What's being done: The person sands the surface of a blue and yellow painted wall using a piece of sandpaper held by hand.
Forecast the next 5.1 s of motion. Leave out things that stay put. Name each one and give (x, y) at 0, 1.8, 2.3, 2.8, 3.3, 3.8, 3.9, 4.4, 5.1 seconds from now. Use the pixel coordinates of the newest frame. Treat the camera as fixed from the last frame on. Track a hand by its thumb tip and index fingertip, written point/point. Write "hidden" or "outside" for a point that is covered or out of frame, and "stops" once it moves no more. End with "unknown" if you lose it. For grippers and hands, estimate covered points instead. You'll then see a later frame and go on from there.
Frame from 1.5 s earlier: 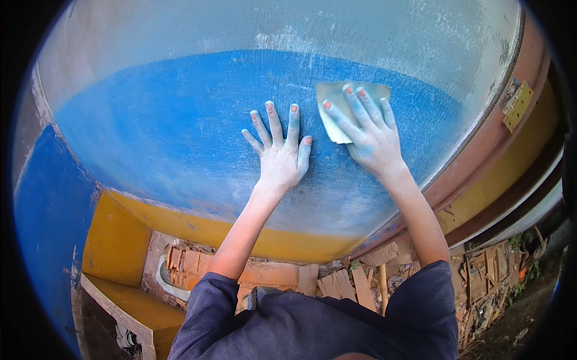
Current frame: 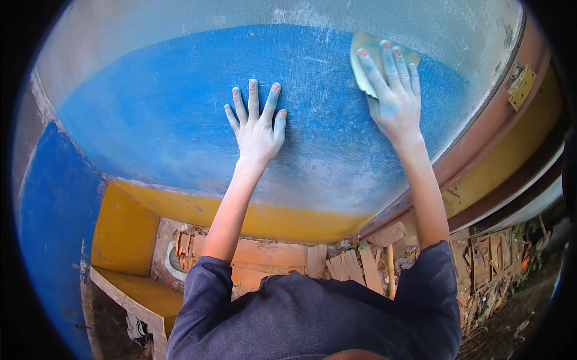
pale green sandpaper sheet: (382, 63) (217, 81) (283, 91) (333, 133) (366, 172) (382, 135) (404, 93) (285, 129) (286, 133)
left hand: (283, 114)/(276, 87) (235, 137)/(205, 123) (271, 166)/(246, 152) (297, 168)/(277, 152) (332, 168)/(310, 148) (332, 172)/(321, 152) (325, 173)/(316, 153) (304, 153)/(276, 125) (306, 134)/(278, 118)
right hand: (370, 81)/(366, 52) (224, 108)/(202, 88) (275, 124)/(267, 92) (319, 158)/(329, 129) (349, 176)/(372, 155) (363, 145)/(385, 119) (368, 120)/(389, 90) (304, 145)/(288, 137) (329, 135)/(313, 131)

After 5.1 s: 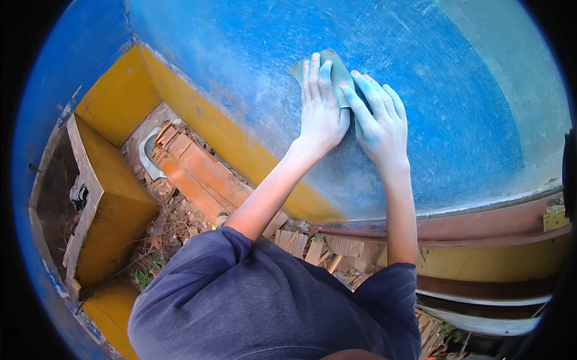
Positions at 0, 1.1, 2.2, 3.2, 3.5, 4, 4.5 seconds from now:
pale green sandpaper sheet: (322, 77) (308, 116) (208, 22) (255, 13) (268, 22) (258, 32) (298, 98)
left hand: (341, 94)/(324, 59) (335, 130)/(320, 102) (227, 23)/(216, 14) (281, 41)/(269, 10) (294, 52)/(283, 19) (289, 51)/(270, 26) (320, 116)/(301, 90)
right hand: (362, 108)/(350, 92) (375, 115)/(371, 99) (283, 89)/(291, 70) (312, 91)/(332, 74) (319, 103)/(339, 87) (368, 143)/(391, 131) (356, 143)/(376, 127)

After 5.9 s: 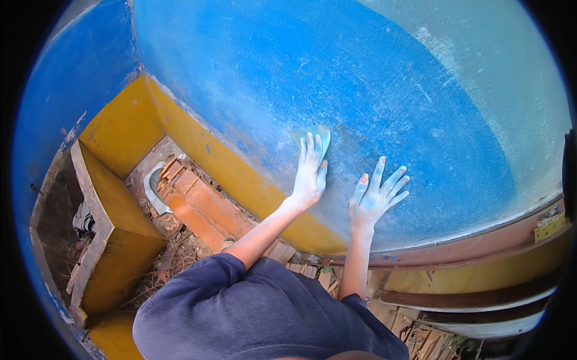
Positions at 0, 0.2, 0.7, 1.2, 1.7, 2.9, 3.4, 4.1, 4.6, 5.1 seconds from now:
pale green sandpaper sheet: (312, 141) (258, 68) (254, 67) (277, 102) (283, 102) (326, 27) (326, 77) outside (221, 6) (198, 28)
left hand: (322, 157)/(315, 131) (285, 95)/(272, 71) (272, 93)/(262, 67) (286, 122)/(279, 92) (288, 118)/(289, 88) (339, 82)/(347, 46) (323, 96)/(336, 58) outside (224, 29)/(222, 1) (207, 30)/(200, 10)
right hand: (366, 178)/(384, 161) (358, 167)/(379, 151) (309, 130)/(323, 107) (352, 130)/(370, 113) (359, 107)/(373, 86) (367, 118)/(378, 95) (365, 117)/(377, 95) (306, 89)/(318, 68) (247, 51)/(253, 33) (223, 45)/(229, 25)

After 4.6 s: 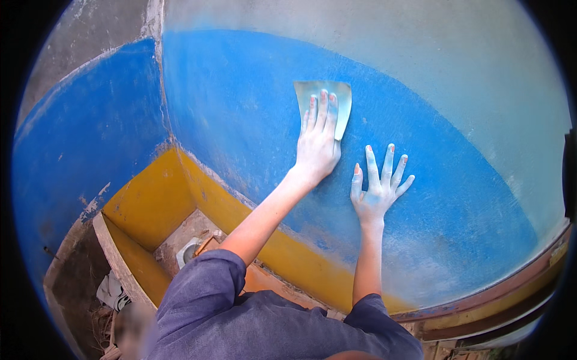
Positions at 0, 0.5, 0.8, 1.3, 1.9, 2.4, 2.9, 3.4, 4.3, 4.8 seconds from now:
pale green sandpaper sheet: (325, 104) (285, 123) (252, 70) (255, 114) (287, 174) (257, 151) (252, 138) (252, 128) (340, 93) (410, 150)
left hand: (327, 134)/(328, 100) (296, 127)/(287, 100) (272, 94)/(259, 72) (273, 136)/(260, 113) (294, 190)/(286, 166) (269, 162)/(257, 145) (271, 153)/(259, 138) (276, 147)/(263, 130) (345, 125)/(354, 96) (391, 176)/(418, 157)
right hand: (359, 168)/(368, 149) (327, 154)/(335, 132) (316, 150)/(320, 129) (319, 147)/(319, 130) (317, 179)/(326, 161) (333, 191)/(340, 178) (331, 192)/(339, 178) (327, 194)/(333, 179) (368, 190)/(382, 171) (413, 190)/(422, 168)

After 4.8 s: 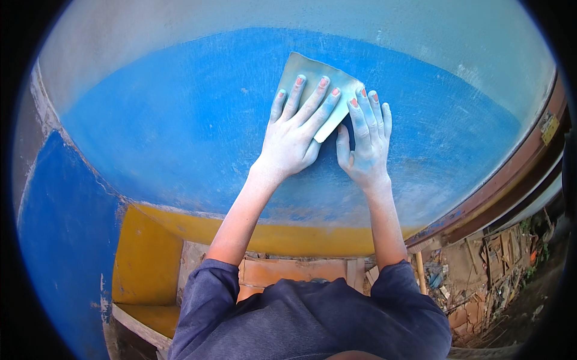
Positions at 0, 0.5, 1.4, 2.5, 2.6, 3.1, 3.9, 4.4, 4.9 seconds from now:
pale green sandpaper sheet: (319, 92) (329, 123) (391, 90) (362, 210) (374, 210) (382, 216) (393, 220) hidden hidden
left hand: (313, 129)/(332, 94) (318, 151)/(313, 132) (279, 137)/(260, 106) (315, 187)/(303, 158) (315, 187)/(304, 158) (317, 189)/(306, 160) (331, 194)/(320, 165) (386, 206)/(392, 183) (400, 202)/(410, 185)
right hand: (346, 131)/(340, 105) (346, 138)/(332, 114) (345, 110)/(374, 83) (355, 206)/(365, 202) (362, 206)/(371, 203) (380, 208)/(380, 209) (396, 212)/(393, 212) unknown

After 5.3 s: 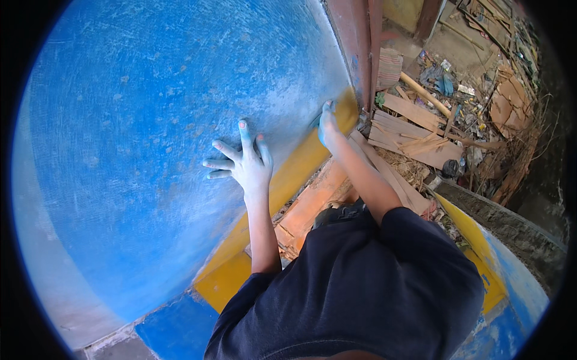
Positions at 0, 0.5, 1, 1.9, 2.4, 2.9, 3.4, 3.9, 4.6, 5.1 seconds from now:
pale green sandpaper sheet: hidden hidden (338, 98) (273, 169) (274, 186) (276, 181) (252, 198) (267, 181) (213, 196) (152, 105)
left hand: (261, 139)/(245, 123) (263, 140)/(244, 125) (269, 140)/(247, 125) (246, 192)/(223, 179) (229, 211)/(207, 203) (235, 215)/(218, 205) unknown

